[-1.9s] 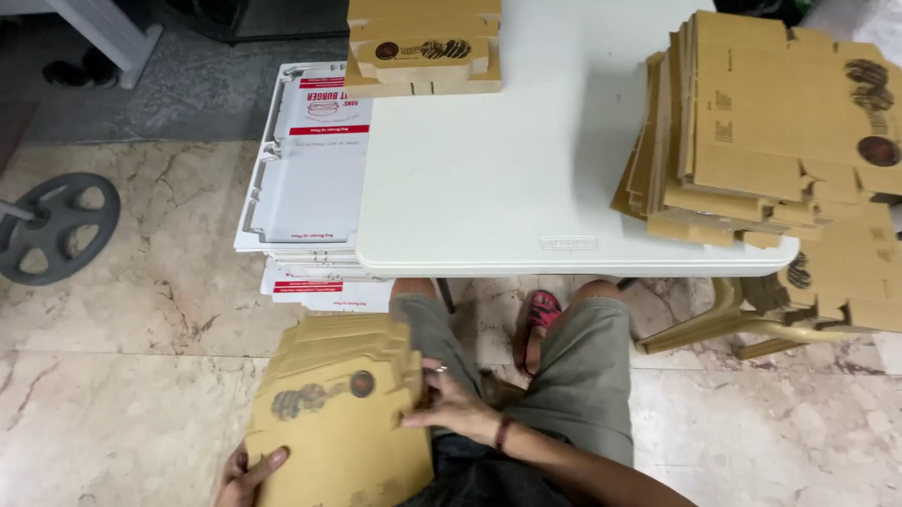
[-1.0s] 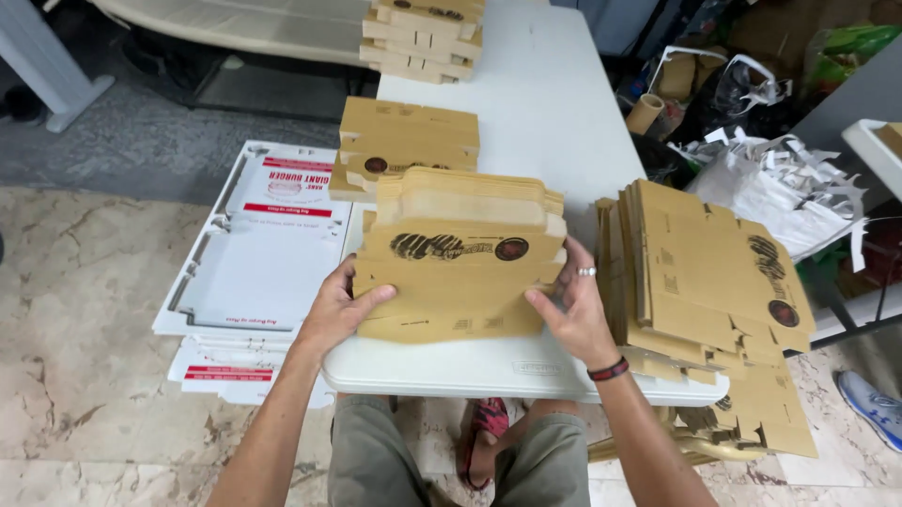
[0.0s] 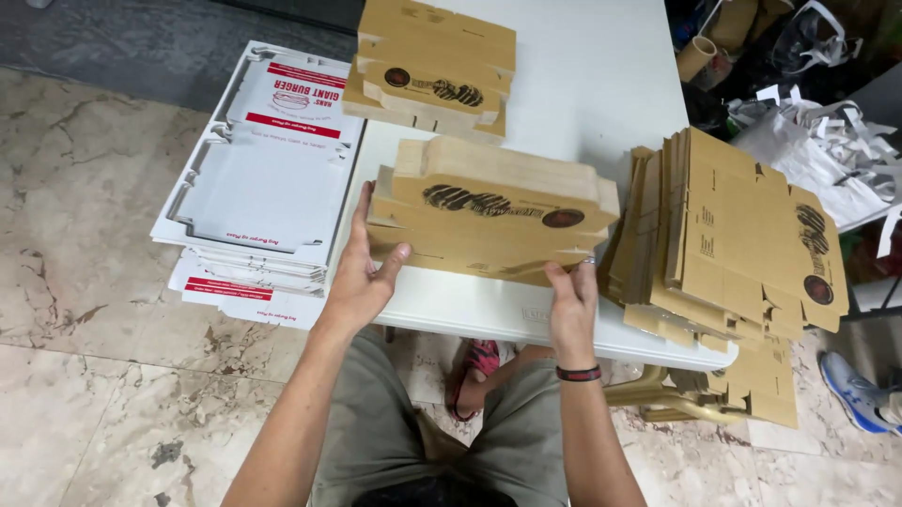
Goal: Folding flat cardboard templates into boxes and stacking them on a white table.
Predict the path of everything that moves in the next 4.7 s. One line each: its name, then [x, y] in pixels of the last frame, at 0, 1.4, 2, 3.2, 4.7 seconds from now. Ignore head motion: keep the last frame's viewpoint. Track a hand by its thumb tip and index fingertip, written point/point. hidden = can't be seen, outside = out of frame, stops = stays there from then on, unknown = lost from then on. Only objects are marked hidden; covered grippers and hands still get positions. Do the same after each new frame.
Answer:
bundle of flat brown cardboard templates: [489, 214] [436, 55] hidden [437, 56] [437, 56]
left hand: [406, 252]/[365, 185] [377, 48]/[324, 30] [467, 358]/[471, 365] [552, 460]/[554, 458] [570, 369]/[569, 372]
right hand: [546, 256]/[563, 231] [510, 83]/[507, 103] [602, 230]/[607, 194] outside/[571, 480] unknown

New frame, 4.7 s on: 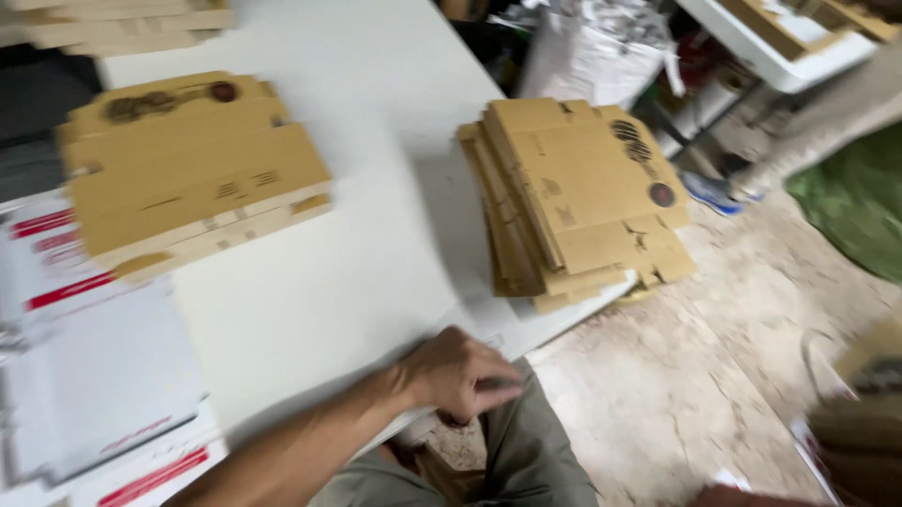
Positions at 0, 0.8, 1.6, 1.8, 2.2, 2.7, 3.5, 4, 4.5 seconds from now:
black smartphone: hidden [398, 147] [399, 107] [402, 106] [410, 111] stops
left hand: [518, 388]/[518, 388] [324, 348]/[330, 344] [328, 355]/[330, 340] [327, 356]/[331, 340] [316, 352]/[322, 339] [606, 295]/[504, 194] [587, 281]/[538, 213] [581, 276]/[536, 207] [615, 284]/[540, 213]

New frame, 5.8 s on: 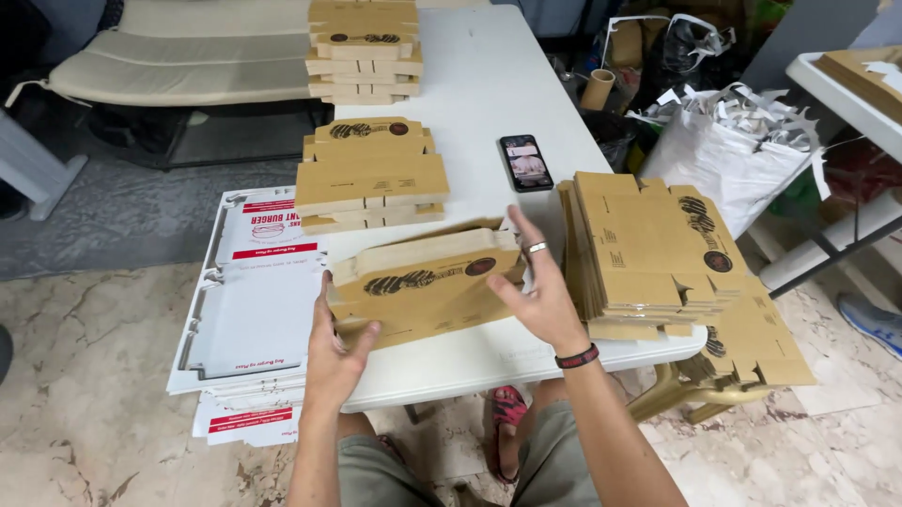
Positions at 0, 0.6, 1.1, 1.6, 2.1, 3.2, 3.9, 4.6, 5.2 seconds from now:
thin batch of brown cardboard templates: [651, 242] [651, 242] [651, 242] [653, 246] [654, 244] [541, 109] [410, 217] hidden hidden
left hand: [380, 326]/[330, 275] [387, 320]/[340, 285] [400, 321]/[340, 289] [398, 319]/[338, 295] [397, 318]/[342, 302] [400, 315]/[326, 291] [391, 313]/[307, 266] [395, 316]/[338, 273] [392, 323]/[350, 274]
right hand: [479, 277]/[502, 210] [486, 272]/[510, 215] [687, 214]/[735, 227] [693, 245]/[725, 244] [694, 245]/[733, 234] [607, 103]/[605, 78] [460, 216]/[448, 214] [487, 270]/[512, 196] [497, 279]/[512, 212]

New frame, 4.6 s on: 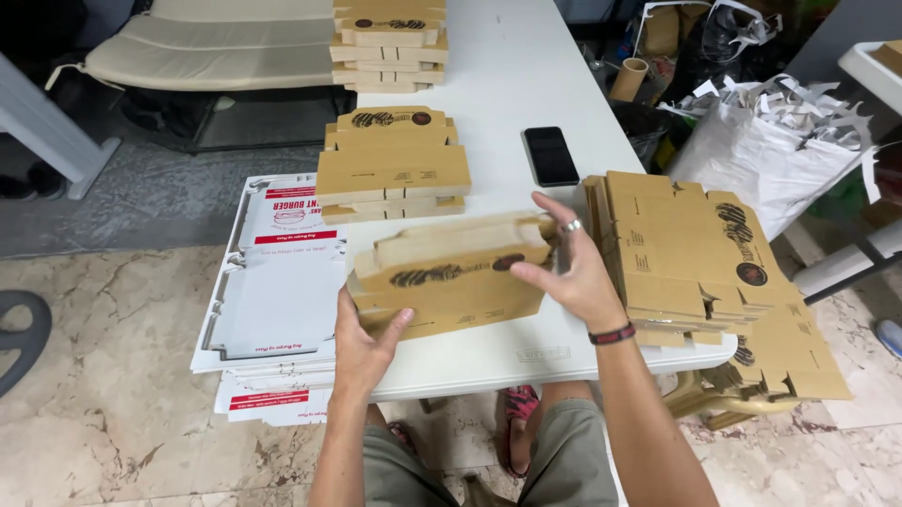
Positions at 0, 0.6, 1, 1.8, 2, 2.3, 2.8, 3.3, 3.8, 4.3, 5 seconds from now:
bundle of flat brown cardboard templates: [451, 279] [458, 277] [455, 279] [466, 274] [465, 275] [463, 274] [472, 274] [480, 272] [459, 277] [455, 270] [468, 273]
flat brown cardboard template: hidden hidden hidden hidden [470, 223] [443, 213] [549, 112] [695, 249] stops
left hand: [413, 312]/[359, 266] [411, 318]/[370, 267] [405, 318]/[375, 282] [418, 274]/[438, 235] [419, 274]/[438, 237] [419, 274]/[437, 236] [421, 275]/[435, 242] [421, 272]/[436, 240] [421, 283]/[415, 223] [419, 287]/[374, 202] [412, 273]/[426, 233]
right hand: [510, 270]/[538, 193] [520, 280]/[538, 210] [479, 279]/[491, 226] [501, 214]/[512, 230] [503, 205]/[516, 223] [472, 199]/[481, 215] [651, 81]/[670, 96] [779, 256]/[789, 264] [508, 266]/[500, 222] [516, 262]/[501, 232] [509, 219]/[508, 227]

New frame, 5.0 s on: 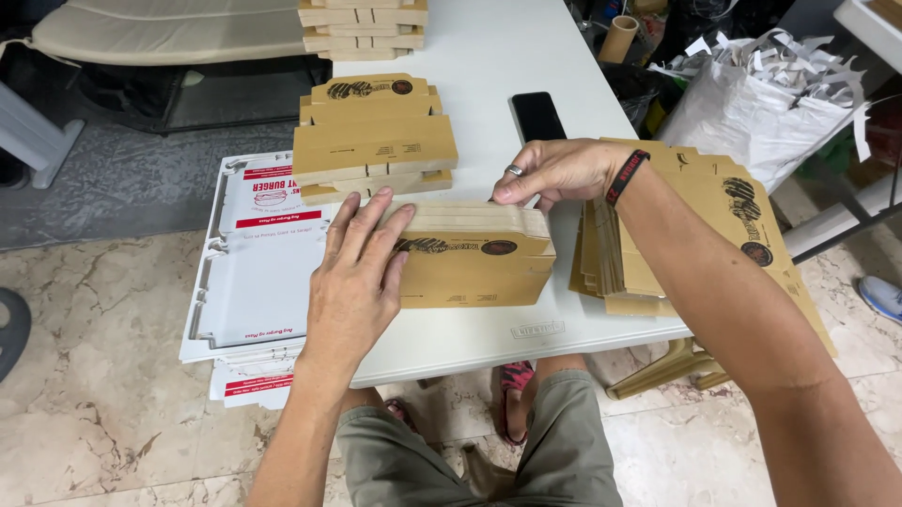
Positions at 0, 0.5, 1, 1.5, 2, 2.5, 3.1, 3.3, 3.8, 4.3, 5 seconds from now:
bundle of flat brown cardboard templates: [458, 253] [460, 254] [467, 251] [465, 255] [452, 258] [426, 278] [429, 489] outside outside outside outside
flat brown cardboard template: hidden [433, 188] [704, 110] [685, 219] [687, 293] stops
left hand: [399, 256]/[412, 213] [399, 255]/[411, 212] [403, 249]/[411, 212] [402, 252]/[413, 216] [394, 258]/[367, 204] [325, 421]/[282, 368] [407, 494]/[402, 496] outside outside/[391, 492] [345, 432]/[365, 442] [343, 432]/[351, 473]
right hand: [499, 195]/[499, 204] [488, 182]/[480, 187] [806, 119]/[809, 126] [742, 225]/[806, 241] [426, 259]/[459, 226] [445, 239]/[476, 221] [457, 466]/[487, 412] [433, 492]/[466, 392] [397, 461]/[434, 434] [366, 504]/[417, 457] [349, 506]/[396, 468]

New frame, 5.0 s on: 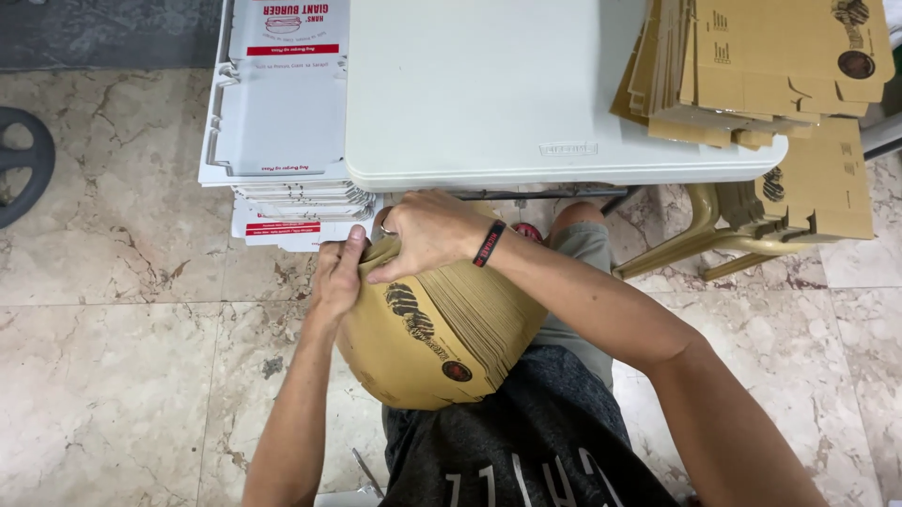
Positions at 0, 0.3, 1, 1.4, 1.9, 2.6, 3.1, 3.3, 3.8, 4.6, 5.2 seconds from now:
left hand: [360, 235]/[367, 276] [361, 212]/[370, 258] [346, 249]/[357, 291] [338, 258]/[349, 294] [337, 258]/[347, 295] [335, 260]/[347, 299] [336, 258]/[347, 298] [340, 256]/[349, 295] [339, 256]/[350, 294] [334, 253]/[344, 290] [324, 262]/[335, 305]
right hand: [364, 278]/[411, 256] [368, 259]/[414, 236] [389, 279]/[415, 251] [531, 209]/[474, 238] [510, 302]/[499, 296] [503, 283]/[511, 291] [502, 275]/[510, 265] [513, 278]/[491, 271] [513, 300]/[486, 268] [491, 293]/[483, 282] [491, 289]/[505, 295]

